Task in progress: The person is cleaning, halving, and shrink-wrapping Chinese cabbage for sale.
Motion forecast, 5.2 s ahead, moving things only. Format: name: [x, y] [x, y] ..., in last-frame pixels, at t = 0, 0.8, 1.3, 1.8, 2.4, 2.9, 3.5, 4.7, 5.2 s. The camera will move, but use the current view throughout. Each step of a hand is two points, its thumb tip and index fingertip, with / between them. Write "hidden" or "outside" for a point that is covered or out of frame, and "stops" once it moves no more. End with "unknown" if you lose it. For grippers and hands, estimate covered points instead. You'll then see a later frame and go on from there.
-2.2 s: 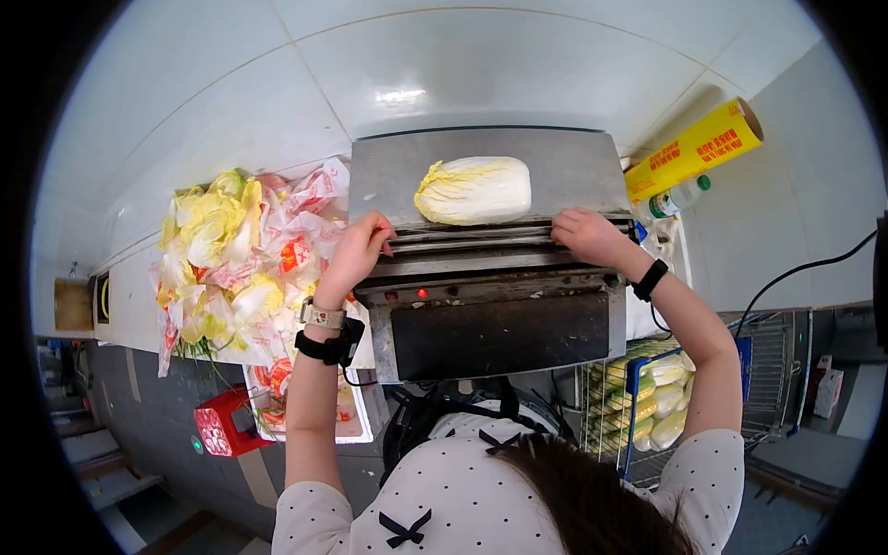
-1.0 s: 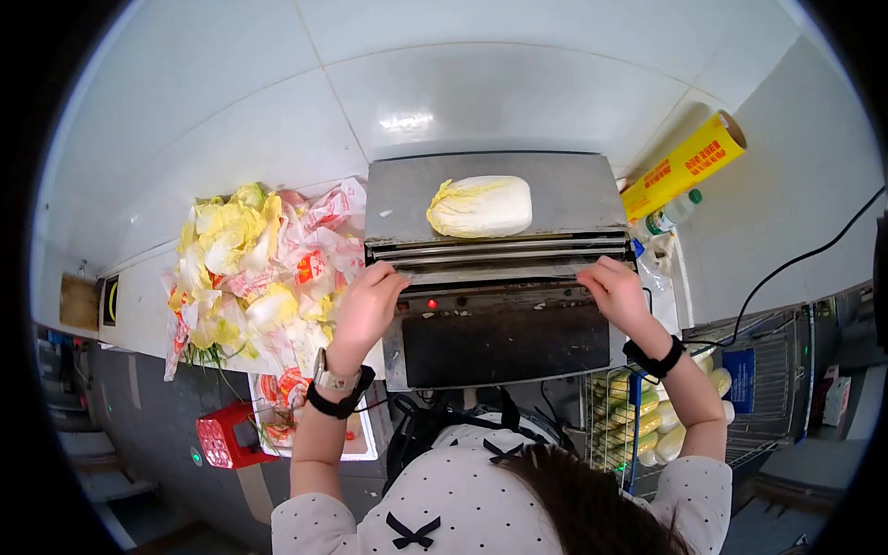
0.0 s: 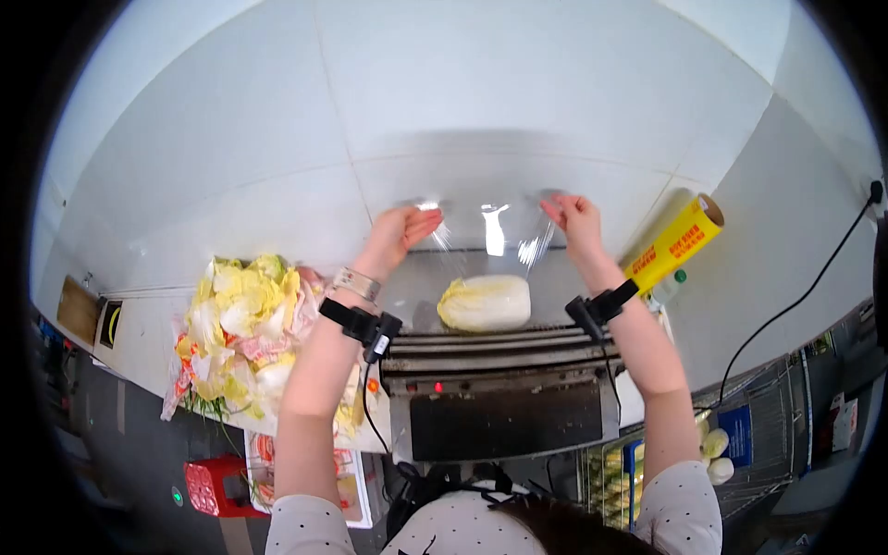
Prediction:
peeled Chinese cabbage: [484, 304] [487, 300] [492, 313] [497, 412] [484, 462] [498, 515] [499, 511] [511, 494] [516, 489]
sheet of clear cling film: [493, 236] [487, 302] [492, 314] [497, 408] [483, 461] [491, 493] [490, 489] [496, 482] [501, 479]
left hand: [415, 202]/[427, 206] [462, 336]/[465, 269] [464, 346]/[463, 292] [472, 441]/[465, 385] [468, 459]/[457, 453] [461, 538]/[491, 489] [461, 531]/[495, 485] [457, 473]/[453, 463] [461, 450]/[460, 452]
right hand: [562, 193]/[555, 196] [519, 326]/[521, 272] [518, 337]/[527, 289] [523, 442]/[547, 391] [512, 472]/[507, 475] [541, 475]/[510, 480] [498, 471]/[484, 472] [517, 494]/[489, 454] [519, 497]/[497, 462]

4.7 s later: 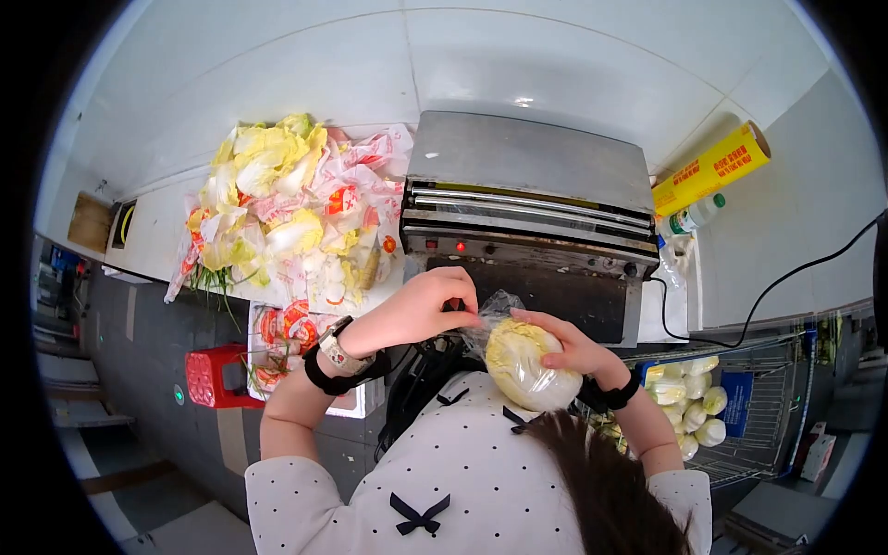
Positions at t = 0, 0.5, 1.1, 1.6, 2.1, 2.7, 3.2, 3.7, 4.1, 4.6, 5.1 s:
peeled Chinese cabbage: [531, 365] [537, 362] [531, 359] [523, 359] [517, 364] [502, 360] [501, 362] [506, 356] [515, 353] [528, 338] [532, 224]
sheet of clear cling film: [516, 347] [524, 343] [517, 341] [508, 341] [493, 350] [482, 351] [474, 342] [506, 352] [515, 353] [528, 338] [532, 224]
left hand: [475, 323]/[472, 310] [486, 291]/[484, 295] [476, 274]/[475, 280] [469, 267]/[469, 280] [446, 288]/[436, 304] [439, 333]/[423, 328] [447, 278]/[441, 288] [516, 295]/[505, 302] [517, 309]/[524, 320] [525, 270]/[541, 290] [494, 169]/[526, 177]
right hand: [539, 365]/[512, 313] [539, 370]/[519, 328] [531, 361]/[513, 322] [523, 359]/[506, 320] [522, 375]/[494, 329] [508, 370]/[478, 324] [513, 382]/[487, 323] [520, 378]/[505, 307] [523, 355]/[514, 313] [543, 306]/[528, 310] [583, 161]/[538, 187]

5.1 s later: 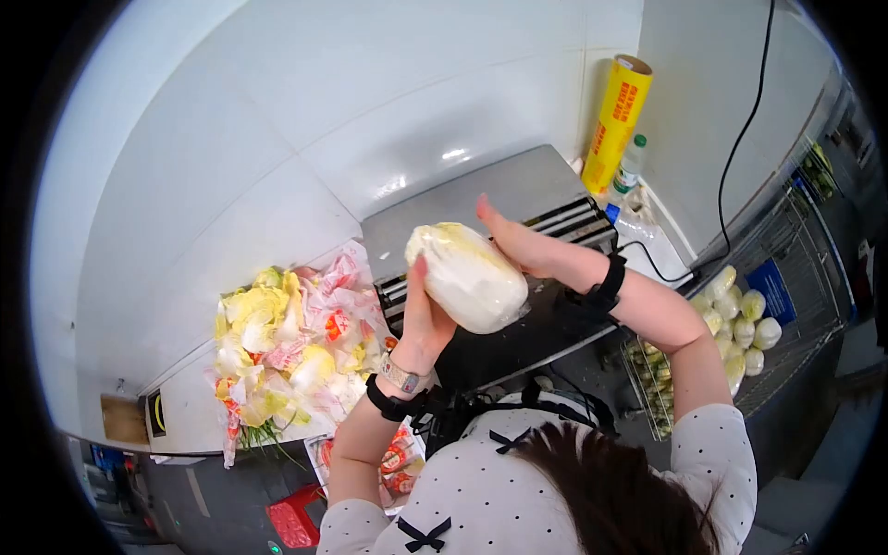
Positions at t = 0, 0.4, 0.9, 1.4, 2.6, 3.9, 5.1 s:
peeled Chinese cabbage: [468, 276] [361, 271] [291, 337] [290, 364] [293, 374] [286, 359] [304, 368]
sheet of clear cling film: [468, 276] [370, 272] [298, 337] [301, 361] [311, 380] [305, 351] [310, 363]
left hand: [413, 254]/[447, 241] [296, 275]/[334, 236] [240, 385]/[246, 308] [252, 424]/[242, 357] [259, 414]/[240, 371] [247, 402]/[240, 349] [245, 394]/[264, 302]
right hand: [480, 203]/[466, 241] [459, 285]/[462, 264] [355, 356]/[362, 340] [374, 365]/[373, 353] [397, 398]/[399, 388] [383, 287]/[375, 301] [358, 275]/[356, 282]

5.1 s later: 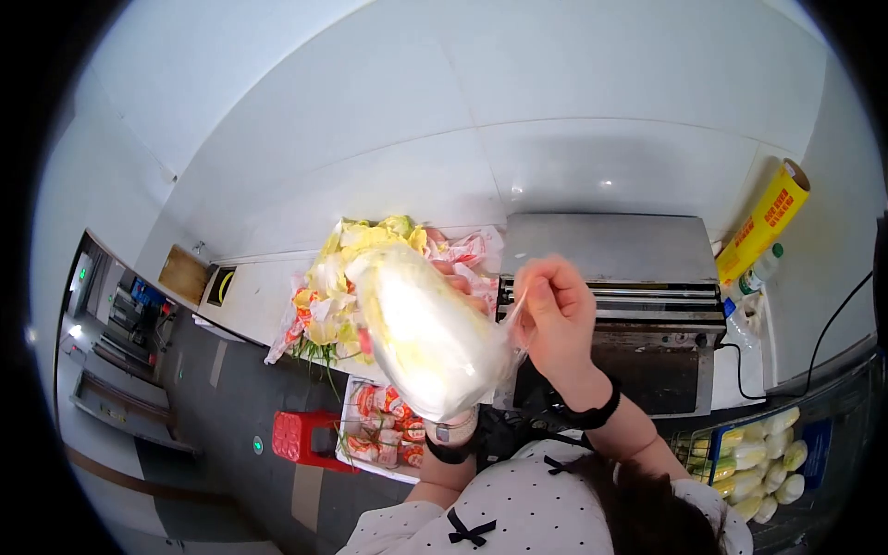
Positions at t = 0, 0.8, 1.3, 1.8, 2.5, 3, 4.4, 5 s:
peeled Chinese cabbage: [429, 332] [487, 302] [484, 289] [473, 297] [495, 307] [511, 308] [604, 357] [645, 439]
sheet of clear cling film: [444, 333] [487, 302] [484, 289] [479, 299] [495, 307] [511, 308] [604, 357] [645, 439]
left hand: [355, 328]/[421, 258] [441, 288]/[479, 245] [452, 286]/[479, 262] [455, 288]/[490, 266] [464, 291]/[500, 270] [468, 296]/[505, 276] [554, 336]/[584, 315] [567, 389]/[584, 356]
right hand: [533, 280]/[525, 284] [529, 239]/[539, 210] [525, 276]/[503, 235] [521, 328]/[521, 318] [545, 309]/[553, 268] [523, 340]/[527, 256] [656, 362]/[633, 328] [664, 472]/[648, 433]

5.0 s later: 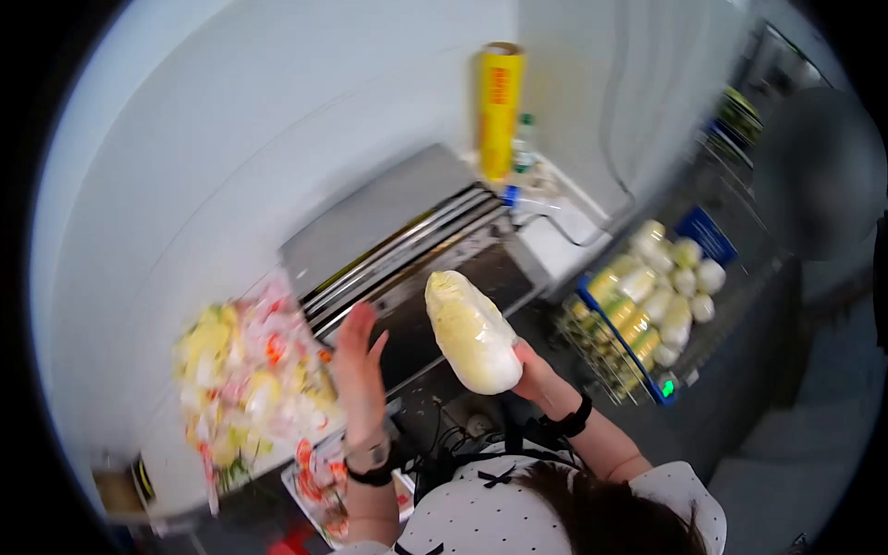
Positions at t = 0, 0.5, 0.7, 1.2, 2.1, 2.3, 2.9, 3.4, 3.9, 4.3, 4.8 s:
peeled Chinese cabbage: [472, 333] [694, 296] [682, 277] [653, 286] hidden hidden hidden hidden hidden hidden hidden
sheet of clear cling film: [472, 333] [694, 296] [682, 277] [653, 286] hidden hidden hidden hidden hidden hidden hidden
white foam box: [333, 493] [333, 493] [333, 493] [333, 493] [333, 493] [333, 493] [328, 501] [357, 490] stops
left hand: [342, 336]/[354, 305] [359, 344]/[375, 327] [417, 303]/[427, 293] [480, 243]/[478, 243] [247, 543]/[266, 547] outside outside outside outside outside outside
right hand: [511, 345]/[477, 327] [714, 301]/[696, 299] [689, 274]/[685, 284] [639, 294]/[656, 299] [435, 436]/[430, 423] [370, 476]/[363, 466] [369, 524]/[362, 516] [362, 535]/[360, 523] [343, 540]/[328, 526] [340, 537]/[332, 527] [315, 536]/[325, 534]

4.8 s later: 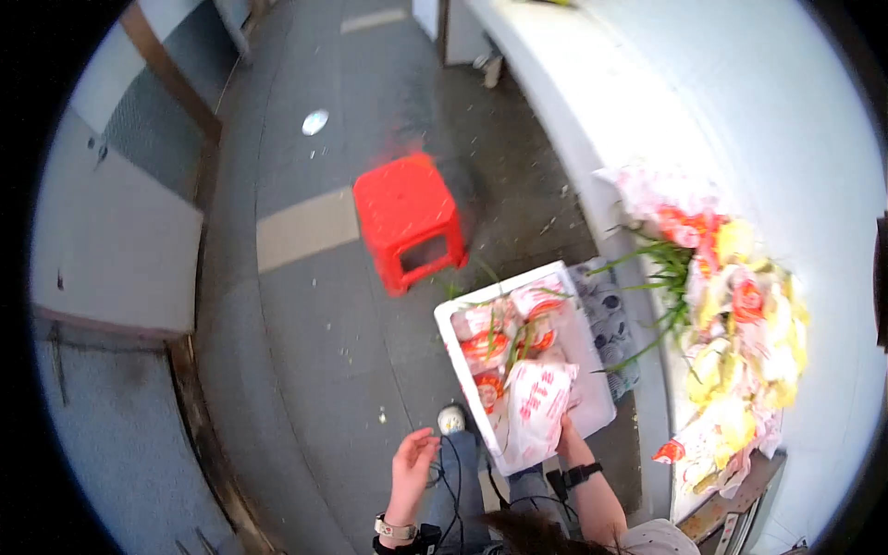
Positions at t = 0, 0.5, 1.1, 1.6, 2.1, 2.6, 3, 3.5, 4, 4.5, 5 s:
cabbage in red-printed white wrapper: [536, 408] [637, 475] [705, 492] outside outside outside outside outside outside outside outside
right hand: [555, 408]/[537, 401] [672, 490]/[640, 465] [725, 506]/[734, 449] unknown

